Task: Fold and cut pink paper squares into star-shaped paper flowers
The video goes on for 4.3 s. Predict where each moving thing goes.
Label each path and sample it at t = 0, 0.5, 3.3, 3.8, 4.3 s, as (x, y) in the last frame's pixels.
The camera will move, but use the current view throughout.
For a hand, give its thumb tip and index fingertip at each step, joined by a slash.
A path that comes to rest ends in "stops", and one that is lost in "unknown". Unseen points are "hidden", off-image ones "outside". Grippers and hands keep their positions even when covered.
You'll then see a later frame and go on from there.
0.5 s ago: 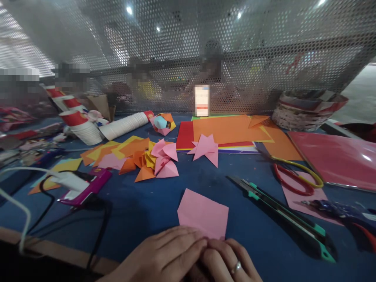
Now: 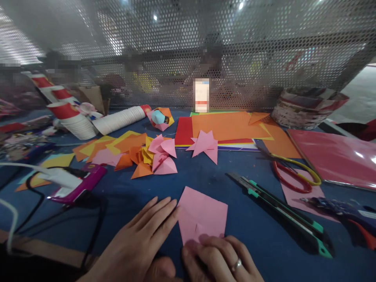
pink paper square: (202, 219) (199, 218) (199, 221) (208, 233) (203, 235)
left hand: (173, 258)/(182, 214) outside/(194, 255) unknown

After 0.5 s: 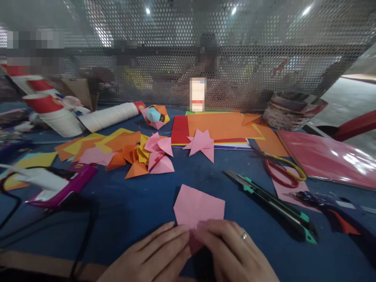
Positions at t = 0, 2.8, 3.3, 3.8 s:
pink paper square: (199, 215) (198, 218) (209, 229) (203, 231)
right hand: (215, 243)/(196, 232) (227, 211)/(220, 192) (244, 238)/(229, 236) (232, 268)/(212, 261)

